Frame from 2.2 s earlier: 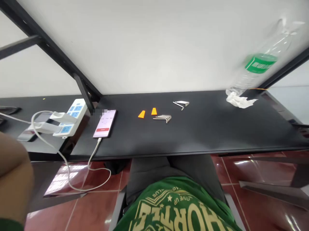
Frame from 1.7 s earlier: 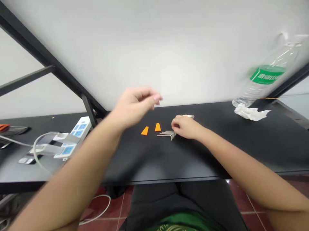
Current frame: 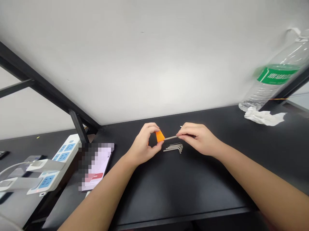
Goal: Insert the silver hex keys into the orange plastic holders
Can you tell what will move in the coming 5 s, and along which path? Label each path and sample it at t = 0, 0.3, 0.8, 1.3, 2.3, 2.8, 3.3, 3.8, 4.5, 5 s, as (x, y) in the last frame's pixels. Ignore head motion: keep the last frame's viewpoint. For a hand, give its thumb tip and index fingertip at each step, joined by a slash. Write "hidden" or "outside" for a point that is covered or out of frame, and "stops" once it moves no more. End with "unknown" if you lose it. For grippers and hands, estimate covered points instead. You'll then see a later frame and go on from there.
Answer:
orange plastic hex key holder: (160, 137) (160, 136) (167, 141) (166, 139) (162, 134) (169, 139) (164, 137) (161, 134) (162, 136) (170, 143)
large silver hex key: (172, 137) (173, 136) (169, 145) (167, 143) (164, 139) (166, 141) (167, 143) (163, 140) (164, 142) hidden
silver hex key: hidden hidden hidden hidden hidden hidden hidden (176, 148) (172, 138) (173, 146)
left hand: (161, 141)/(160, 132) (160, 141)/(159, 132) (167, 145)/(168, 136) (166, 144)/(167, 133) (162, 140)/(162, 128) (169, 143)/(170, 134) (164, 142)/(164, 132) (160, 139)/(163, 126) (161, 140)/(165, 130) (169, 146)/(171, 139)
right hand: (181, 135)/(178, 139) (182, 134)/(179, 138) (174, 143)/(171, 140) (170, 146)/(167, 142) (181, 138)/(179, 141) (169, 142)/(174, 141) (171, 141)/(174, 144) (184, 147)/(183, 149) (176, 141)/(179, 143) (168, 142)/(175, 142)

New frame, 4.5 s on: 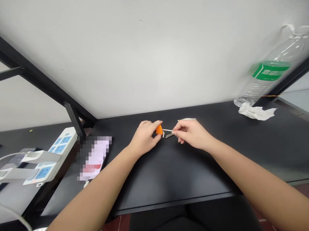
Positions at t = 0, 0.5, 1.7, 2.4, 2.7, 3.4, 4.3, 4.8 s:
orange plastic hex key holder: (159, 130) (166, 136) (158, 129) (162, 133) (163, 134) (166, 141) (159, 129) (162, 130)
silver hex key: (169, 130) (170, 137) hidden hidden hidden hidden hidden hidden
silver hex key: hidden hidden (171, 135) (170, 132) (171, 133) (168, 142) hidden hidden
left hand: (158, 133)/(162, 123) (166, 138)/(168, 132) (158, 133)/(160, 122) (161, 137)/(166, 126) (162, 137)/(166, 128) (167, 144)/(173, 133) (159, 135)/(161, 121) (161, 136)/(164, 125)
right hand: (173, 133)/(175, 135) (165, 133)/(172, 134) (178, 138)/(178, 140) (178, 136)/(178, 138) (177, 133)/(177, 137) (169, 139)/(164, 141) (177, 135)/(173, 134) (179, 138)/(179, 138)

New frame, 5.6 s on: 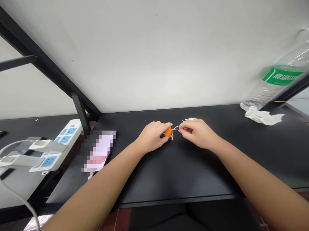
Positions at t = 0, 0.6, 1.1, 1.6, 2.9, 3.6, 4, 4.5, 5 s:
orange plastic hex key holder: (168, 132) (171, 133) (170, 129) (168, 129) (163, 125) (171, 132) (171, 133) (171, 134) (168, 130)
large silver hex key: hidden hidden hidden hidden (168, 132) (174, 139) (174, 139) hidden hidden
thin silver hex key: hidden hidden hidden hidden (178, 138) (176, 129) (177, 128) (176, 131) (174, 127)
left hand: (167, 135)/(171, 126) (170, 135)/(175, 128) (169, 132)/(171, 122) (168, 132)/(169, 122) (164, 131)/(166, 120) (170, 137)/(174, 127) (170, 138)/(174, 127) (170, 138)/(173, 127) (167, 133)/(171, 124)
right hand: (181, 131)/(183, 135) (173, 126)/(180, 129) (173, 127)/(172, 125) (176, 131)/(174, 132) (182, 136)/(183, 141) (180, 133)/(179, 135) (182, 130)/(178, 132) (182, 130)/(177, 133) (179, 126)/(178, 128)

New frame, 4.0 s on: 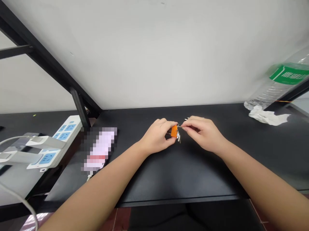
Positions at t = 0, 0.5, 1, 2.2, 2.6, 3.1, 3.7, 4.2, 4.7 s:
orange plastic hex key holder: (174, 132) (174, 132) (171, 129) (175, 133) (176, 135) (174, 132) (169, 126) (172, 126) (172, 128)
large silver hex key: (177, 138) hidden hidden (178, 142) (180, 143) (177, 139) (171, 132) (174, 134) (175, 136)
thin silver hex key: hidden hidden hidden hidden hidden hidden (183, 135) (180, 123) (179, 125)
left hand: (173, 137)/(178, 125) (173, 136)/(177, 126) (170, 131)/(174, 123) (174, 140)/(181, 127) (176, 140)/(183, 126) (173, 138)/(178, 123) (168, 131)/(173, 118) (171, 132)/(176, 119) (171, 133)/(177, 122)
right hand: (186, 128)/(182, 131) (186, 129)/(181, 132) (183, 124)/(182, 127) (180, 132)/(185, 134) (184, 133)/(187, 139) (180, 128)/(183, 133) (190, 137)/(190, 139) (187, 127)/(187, 129) (186, 127)/(187, 130)

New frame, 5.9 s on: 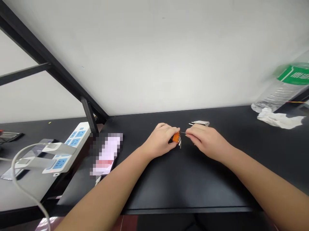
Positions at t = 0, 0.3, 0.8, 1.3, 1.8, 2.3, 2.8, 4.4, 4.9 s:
orange plastic hex key holder: (176, 137) (181, 138) (185, 144) (167, 123) (161, 118) (163, 123) (164, 128) stops
orange plastic hex key holder: hidden hidden (153, 139) hidden hidden hidden (183, 134) hidden hidden
large silver hex key: (182, 146) (183, 148) (187, 156) hidden hidden hidden hidden (162, 131) (162, 131)
thin silver hex key: (183, 133) (186, 137) (188, 139) hidden hidden hidden hidden hidden hidden
left hand: (175, 141)/(181, 131) (180, 146)/(184, 132) (185, 152)/(192, 138) (168, 127)/(168, 116) (165, 121)/(159, 111) (163, 127)/(164, 115) (168, 131)/(168, 121) unknown
right hand: (190, 135)/(188, 138) (190, 140)/(191, 140) (185, 142)/(194, 139) (167, 168)/(159, 144) (155, 172)/(150, 144) (184, 138)/(181, 139) (183, 129)/(181, 127) (203, 133)/(200, 133) (202, 135)/(200, 134)

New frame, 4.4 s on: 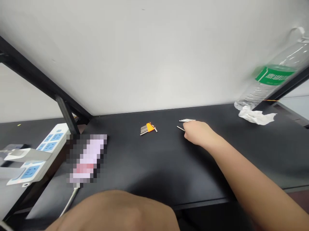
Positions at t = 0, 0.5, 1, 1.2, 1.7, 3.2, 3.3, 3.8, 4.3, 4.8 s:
orange plastic hex key holder: hidden hidden hidden (155, 121) (157, 124) (164, 128) (164, 128) (164, 129) (162, 124) (162, 125)
large silver hex key: (182, 130) (182, 130) (176, 125) (170, 120) (168, 118) (159, 123) (159, 124) (159, 126) (156, 125) hidden
silver hex key: hidden hidden hidden hidden hidden (184, 122) (184, 122) (183, 126) (171, 127) (169, 126)
right hand: (188, 132)/(187, 132) (188, 134)/(187, 133) (183, 127)/(182, 128) (179, 121)/(178, 123) (178, 121)/(176, 123) (190, 125)/(188, 125) (191, 125)/(188, 125) (190, 129)/(190, 129) (179, 128)/(178, 130) (176, 128)/(175, 131)

